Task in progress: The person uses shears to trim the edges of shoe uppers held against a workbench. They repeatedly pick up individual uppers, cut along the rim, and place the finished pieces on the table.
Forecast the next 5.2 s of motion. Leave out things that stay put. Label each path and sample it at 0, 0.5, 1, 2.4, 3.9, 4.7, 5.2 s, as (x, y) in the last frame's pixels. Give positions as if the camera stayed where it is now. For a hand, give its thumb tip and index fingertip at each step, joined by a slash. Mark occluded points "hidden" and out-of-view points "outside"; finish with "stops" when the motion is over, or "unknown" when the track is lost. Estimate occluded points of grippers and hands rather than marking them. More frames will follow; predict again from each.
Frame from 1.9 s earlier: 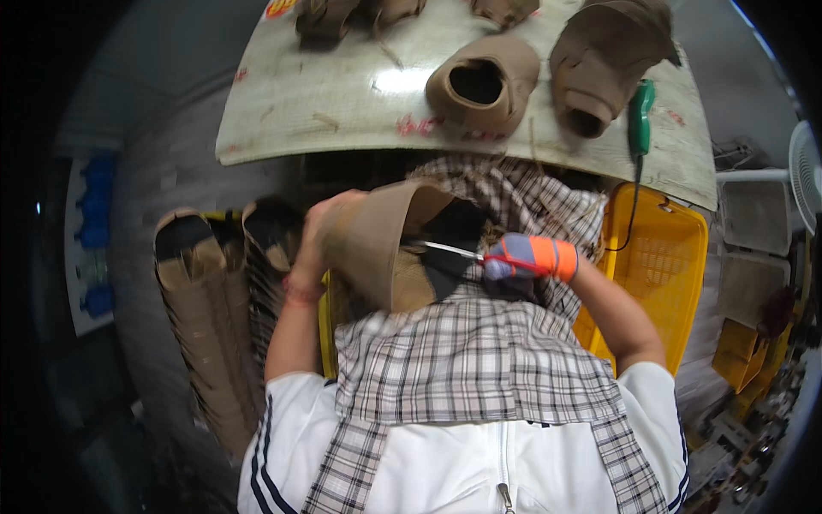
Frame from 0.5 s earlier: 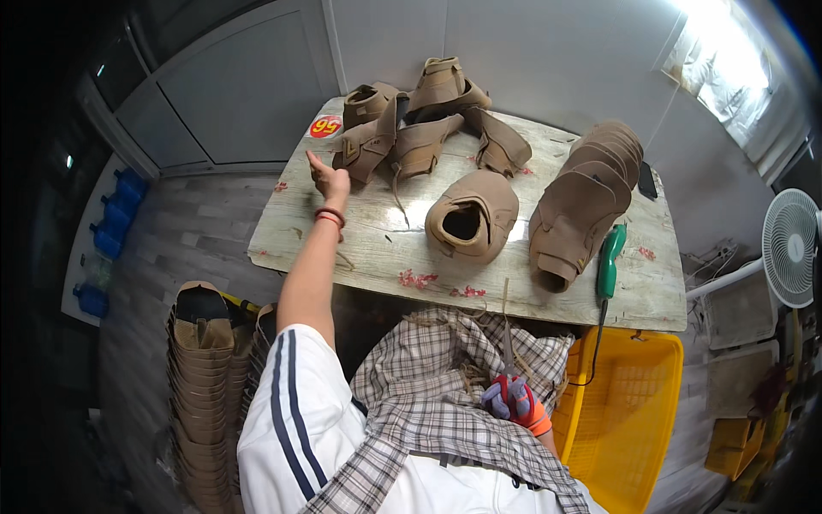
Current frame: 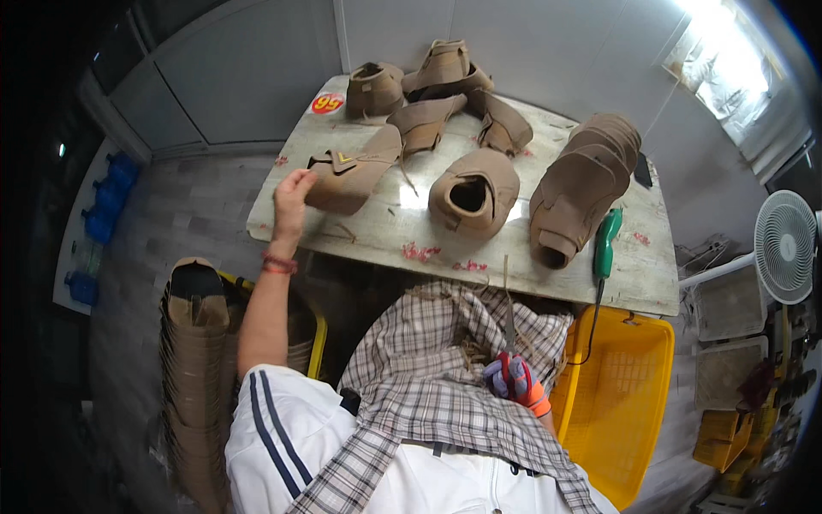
red-handled shears: (509, 347) (453, 345) (444, 343) (457, 349) (448, 352) (476, 333) (443, 382)
brown shoe upper: (352, 172) (398, 349) (397, 342) (396, 340) (396, 340) (397, 332) (393, 354)
left hand: (310, 177)/(315, 178) (343, 323)/(362, 330) (348, 338)/(355, 331) (348, 336)/(357, 330) (349, 335)/(358, 330) (336, 317)/(347, 311) (353, 365)/(356, 347)
right hand: (515, 363)/(488, 376) (465, 357)/(470, 341) (457, 351)/(462, 336) (468, 362)/(471, 348) (456, 364)/(466, 350) (463, 341)/(474, 337) (460, 393)/(464, 379)

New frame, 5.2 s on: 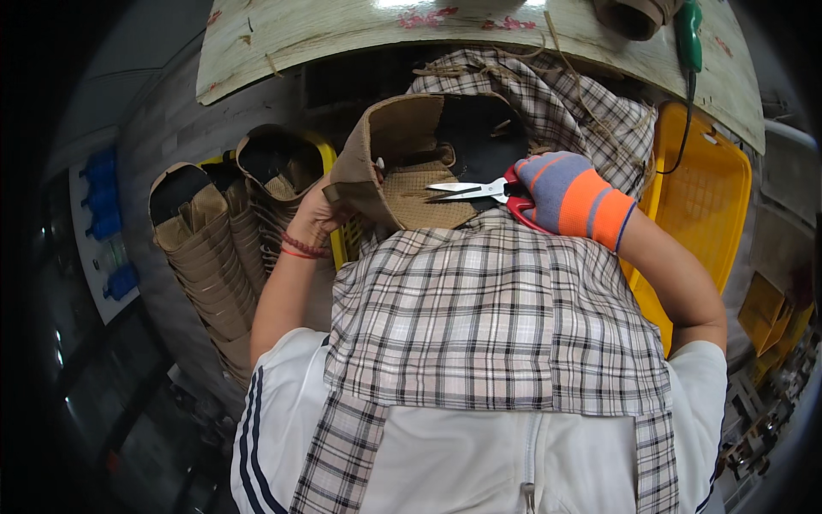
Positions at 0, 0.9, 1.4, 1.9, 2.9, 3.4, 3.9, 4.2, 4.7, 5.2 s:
red-handled shears: (496, 189) (497, 180) (448, 165) (496, 158) (462, 167) (451, 170) (489, 160) (492, 146) (492, 143) (452, 141)
left hand: (371, 190)/(372, 166) (369, 189)/(376, 170) (371, 191)/(377, 177) (378, 190)/(382, 174) (371, 189)/(382, 174) (369, 189)/(378, 176) (344, 148)/(364, 131) (359, 144)/(367, 126) (363, 152)/(376, 136) (355, 133)/(370, 115)
right hand: (521, 203)/(525, 183) (514, 187)/(520, 168) (467, 175)/(473, 152) (510, 186)/(523, 148) (475, 200)/(499, 161) (460, 205)/(486, 169) (503, 141)/(530, 212) (510, 120)/(525, 196) (493, 139)/(528, 186) (451, 139)/(508, 182)

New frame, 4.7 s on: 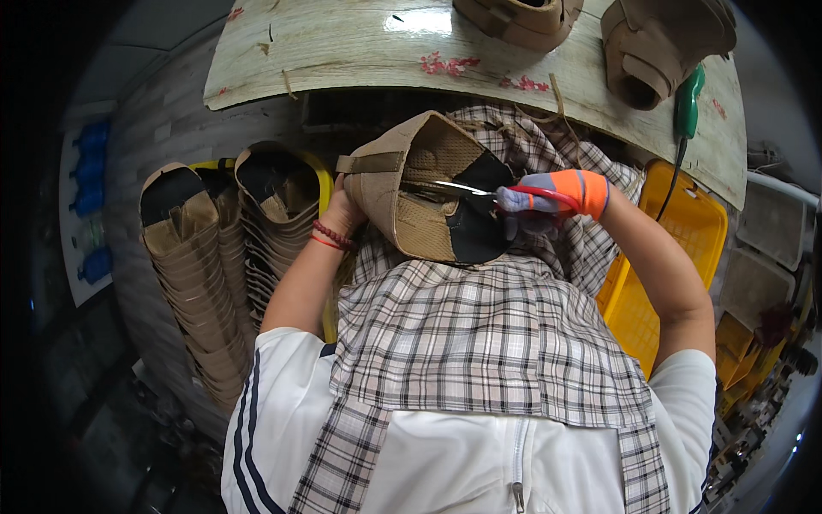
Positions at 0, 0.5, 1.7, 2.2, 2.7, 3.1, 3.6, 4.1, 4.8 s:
red-handled shears: (493, 195) (457, 190) (507, 222) (539, 211) (543, 212) (543, 210) (562, 213) (512, 210) (514, 195)
brown shoe upper: (424, 188) (419, 182) (382, 188) outside outside outside stops
brown shoe upper: hidden hidden hidden hidden hidden outside (375, 123) (419, 179) (423, 188)
left hand: (361, 180)/(374, 165) (361, 164)/(376, 147) (337, 167)/(352, 148) outside outside outside (299, 176)/(292, 160) (311, 187)/(326, 145) (328, 202)/(328, 186)
right hand: (497, 195)/(519, 237) (460, 191)/(502, 232) (501, 246)/(510, 246) (532, 230)/(518, 227) (539, 237)/(513, 232) (539, 225)/(516, 237) (546, 236)/(538, 228) (523, 227)/(531, 208) (522, 214)/(531, 197)

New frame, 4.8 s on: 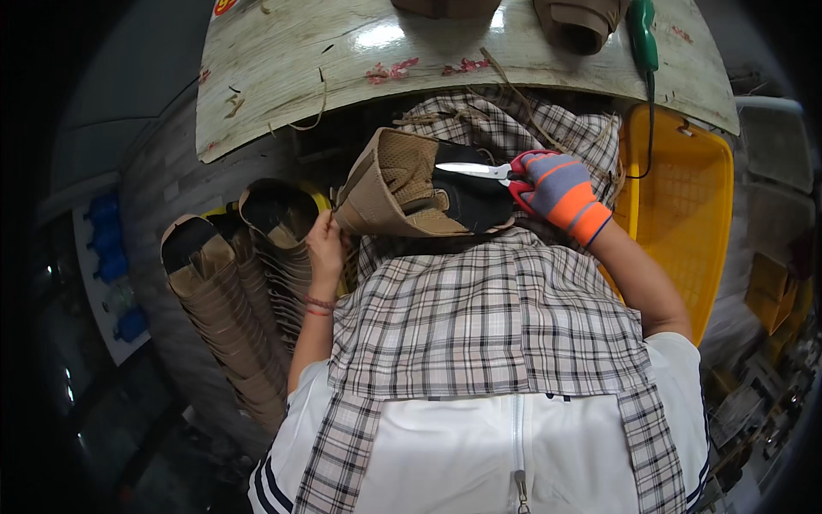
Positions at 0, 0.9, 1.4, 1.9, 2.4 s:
red-handled shears: (501, 172) (460, 178) (467, 181) (499, 193) (508, 177)
left hand: (339, 219)/(337, 205) (375, 196)/(381, 169) (348, 236)/(352, 220) (348, 216)/(363, 213) (364, 225)/(369, 213)
right hand: (514, 188)/(517, 170) (480, 191)/(484, 169) (488, 191)/(494, 169) (518, 200)/(522, 178) (526, 188)/(529, 163)

